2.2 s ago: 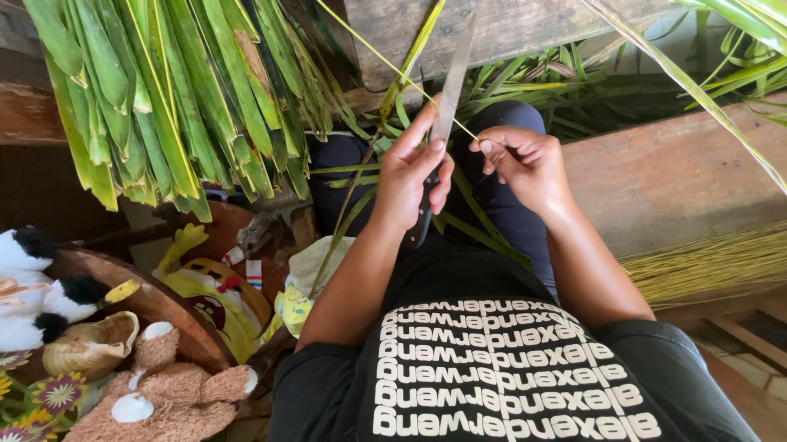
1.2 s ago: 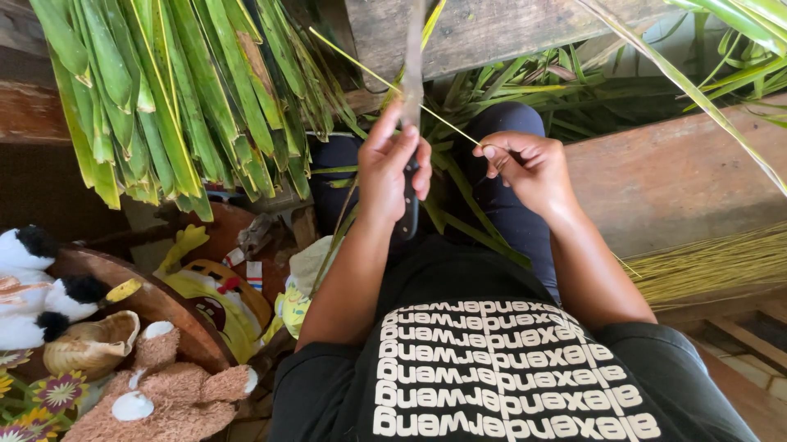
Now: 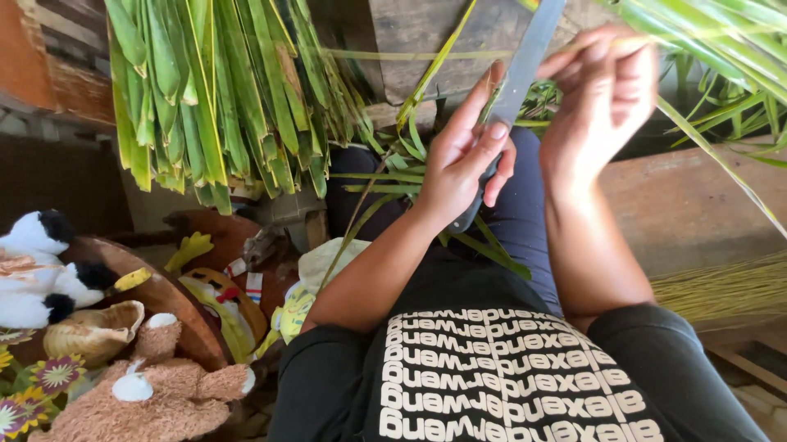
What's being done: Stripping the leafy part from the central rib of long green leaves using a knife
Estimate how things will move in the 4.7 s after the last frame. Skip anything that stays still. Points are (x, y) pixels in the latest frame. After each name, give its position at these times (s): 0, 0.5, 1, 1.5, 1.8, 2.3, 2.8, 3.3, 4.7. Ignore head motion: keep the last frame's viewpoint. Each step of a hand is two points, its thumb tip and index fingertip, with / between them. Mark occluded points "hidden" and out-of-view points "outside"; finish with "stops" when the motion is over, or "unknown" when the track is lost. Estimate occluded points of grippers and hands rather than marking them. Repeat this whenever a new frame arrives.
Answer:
black-handled knife: (505, 108) (462, 133) (435, 144) (432, 146) (459, 173) (461, 186) (445, 171) (467, 180) (449, 167)
thin yellow-green leaf rib: (473, 55) (405, 93) (425, 132) (412, 115) (452, 130) (453, 145) (461, 157) (460, 151) (461, 162)
left hand: (506, 131)/(499, 65) (466, 142)/(460, 98) (435, 158)/(436, 126) (435, 158)/(426, 110) (459, 186)/(449, 133) (458, 200)/(458, 152) (444, 184)/(441, 140) (466, 195)/(457, 150) (448, 180)/(441, 140)
right hand: (601, 44)/(585, 47) (511, 160)/(502, 153) (485, 186)/(484, 169) (472, 186)/(469, 180) (483, 172)/(479, 167) (484, 176)/(475, 173) (488, 184)/(480, 181) (479, 177)/(476, 172) (476, 182)/(473, 176)

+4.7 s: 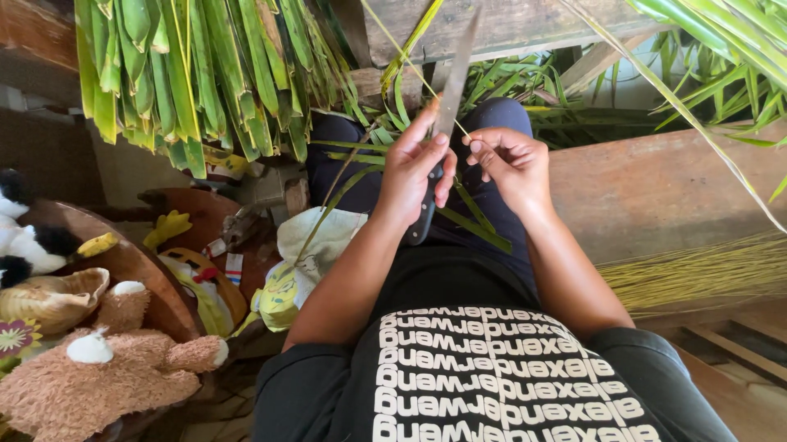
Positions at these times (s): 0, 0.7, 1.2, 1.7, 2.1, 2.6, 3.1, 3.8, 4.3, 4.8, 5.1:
black-handled knife: (445, 125) (464, 151) (447, 142) (446, 136) (449, 128) (460, 136) (452, 131) (449, 125) (425, 115) (388, 108) (465, 139)
thin yellow-green leaf rib: (457, 123) (465, 129) (461, 131) (463, 120) (463, 108) (474, 109) (468, 117) (467, 111) (466, 125) (481, 119) (475, 123)
left hand: (443, 138)/(438, 97) (463, 162)/(461, 110) (447, 154)/(442, 102) (448, 147)/(442, 99) (451, 139)/(443, 86) (462, 145)/(456, 92) (454, 140)/(450, 88) (450, 136)/(444, 85) (428, 122)/(418, 70) (394, 111)/(354, 60) (465, 151)/(455, 96)
right hand: (472, 145)/(469, 139) (474, 144)/(470, 139) (476, 150)/(472, 142) (476, 129)/(469, 119) (467, 118)/(462, 110) (475, 115)/(473, 114) (473, 125)/(469, 115) (463, 110)/(459, 112) (479, 143)/(474, 134) (489, 127)/(488, 124) (473, 126)/(474, 123)

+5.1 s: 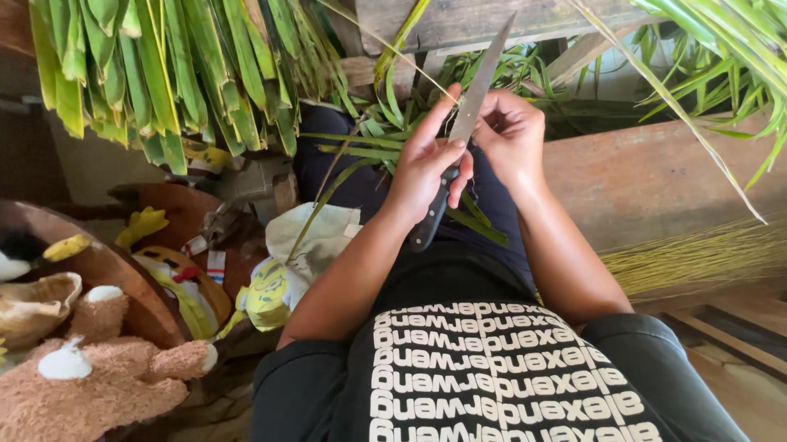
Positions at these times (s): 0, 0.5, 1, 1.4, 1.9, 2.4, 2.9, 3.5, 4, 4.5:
black-handled knife: (462, 130) (413, 102) (423, 114) (399, 113) (463, 151) (466, 156) (477, 142) (445, 120) (474, 143) (455, 129)
thin yellow-green leaf rib: (471, 113) (467, 103) (469, 105) (465, 121) (479, 125) (462, 108) (465, 94) (485, 109) (479, 112) (447, 91)
left hand: (462, 143)/(451, 85) (418, 107)/(400, 50) (431, 120)/(404, 58) (404, 115)/(381, 58) (465, 162)/(461, 106) (468, 163)/(463, 106) (476, 154)/(475, 100) (447, 125)/(434, 74) (476, 155)/(474, 101) (460, 135)/(455, 87)
right hand: (469, 117)/(470, 113) (472, 111)/(474, 109) (475, 113)/(476, 110) (488, 140)/(486, 131) (483, 133)/(482, 129) (481, 125)/(486, 127) (492, 122)/(495, 121) (497, 121)/(498, 118) (493, 127)/(493, 121) (474, 114)/(472, 112)

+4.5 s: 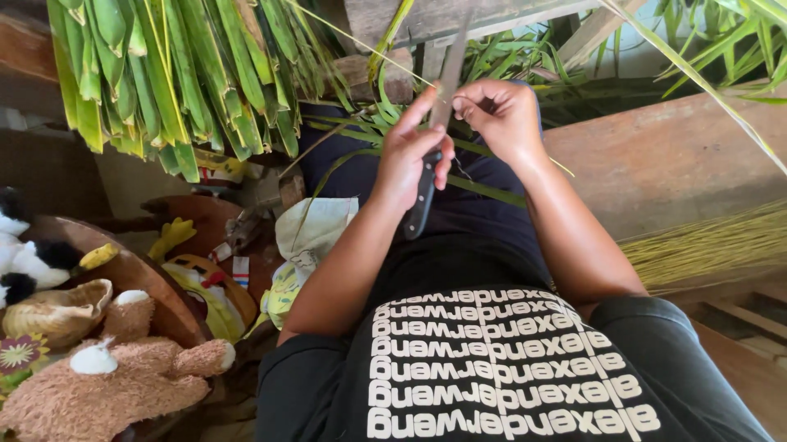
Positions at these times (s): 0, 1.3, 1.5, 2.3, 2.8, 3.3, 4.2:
black-handled knife: (439, 123) (423, 103) (443, 110) (451, 120) (449, 118) (434, 113) (421, 107)
thin yellow-green leaf rib: (430, 86) (447, 84) (481, 102) (476, 107) (500, 136) (512, 159) (507, 148)
left hand: (443, 128)/(437, 82) (425, 116)/(416, 71) (441, 127)/(435, 80) (450, 132)/(450, 83) (448, 127)/(444, 79) (436, 121)/(429, 74) (426, 106)/(393, 45)
right hand: (460, 107)/(457, 105) (486, 104)/(480, 101) (458, 102)/(450, 90) (467, 110)/(458, 99) (461, 107)/(456, 102) (459, 111)/(452, 103) (469, 115)/(461, 111)

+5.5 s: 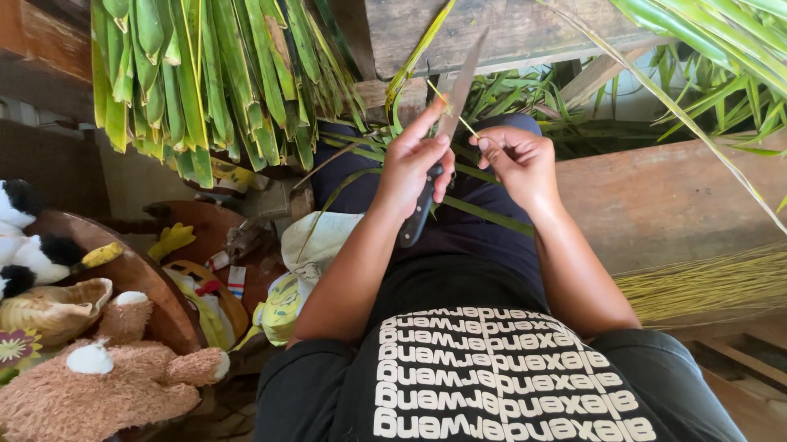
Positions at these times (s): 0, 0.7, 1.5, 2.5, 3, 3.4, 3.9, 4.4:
black-handled knife: (444, 135) (443, 120) (540, 166) (590, 222) (597, 220) (617, 188) (504, 104) (419, 3)
thin yellow-green leaf rib: (523, 178) (567, 216) (714, 186) (644, 234) hidden hidden hidden hidden
left hand: (447, 139)/(442, 95) (445, 131)/(429, 81) (533, 179)/(542, 168) (592, 232)/(599, 227) (603, 228)/(600, 224) (620, 192)/(612, 193) (501, 45)/(498, 54) outside
right hand: (481, 143)/(476, 139) (488, 158)/(480, 152) (548, 184)/(543, 182) (650, 222)/(650, 225) (643, 238)/(650, 245) (651, 174)/(639, 189) (534, 72)/(530, 86) outside

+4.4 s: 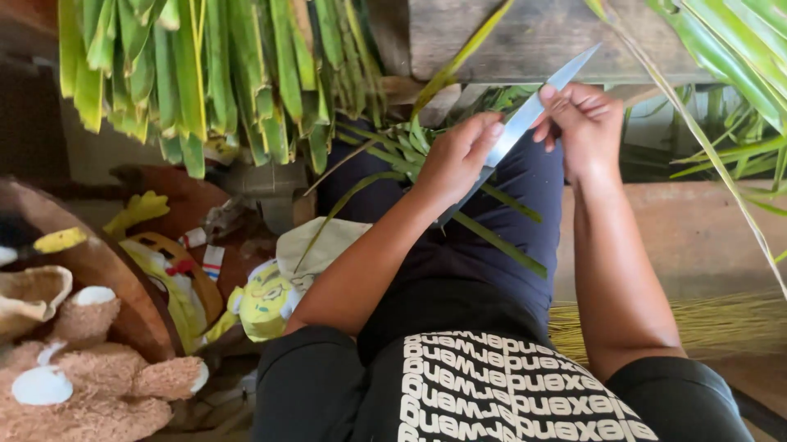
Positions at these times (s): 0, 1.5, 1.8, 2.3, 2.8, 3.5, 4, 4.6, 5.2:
black-handled knife: (510, 138) (409, 99) (489, 119) (556, 168) (553, 152) (548, 171) (558, 168) (568, 182) (550, 172)
long green palm leaf: hidden (426, 57) (492, 46) (548, 77) (523, 98) (529, 116) (525, 112) (548, 110) (541, 109)
narrow yellowish leaf strip: (462, 55) (462, 55) (462, 55) (462, 55) (462, 55) (549, 112) hidden hidden hidden
left hand: (500, 133)/(503, 120) (433, 140)/(408, 112) (488, 143)/(490, 138) (556, 166)/(558, 142) (551, 155)/(555, 153) (541, 177)/(548, 168) (554, 171)/(551, 165) (558, 188)/(574, 155) (528, 185)/(547, 156)
right hand: (547, 87)/(542, 112) (426, 106)/(429, 96) (516, 131)/(514, 112) (583, 160)/(573, 156) (602, 128)/(581, 127) (518, 164)/(516, 152) (558, 187)/(553, 187) (578, 172)/(565, 184) (567, 172)/(555, 178)

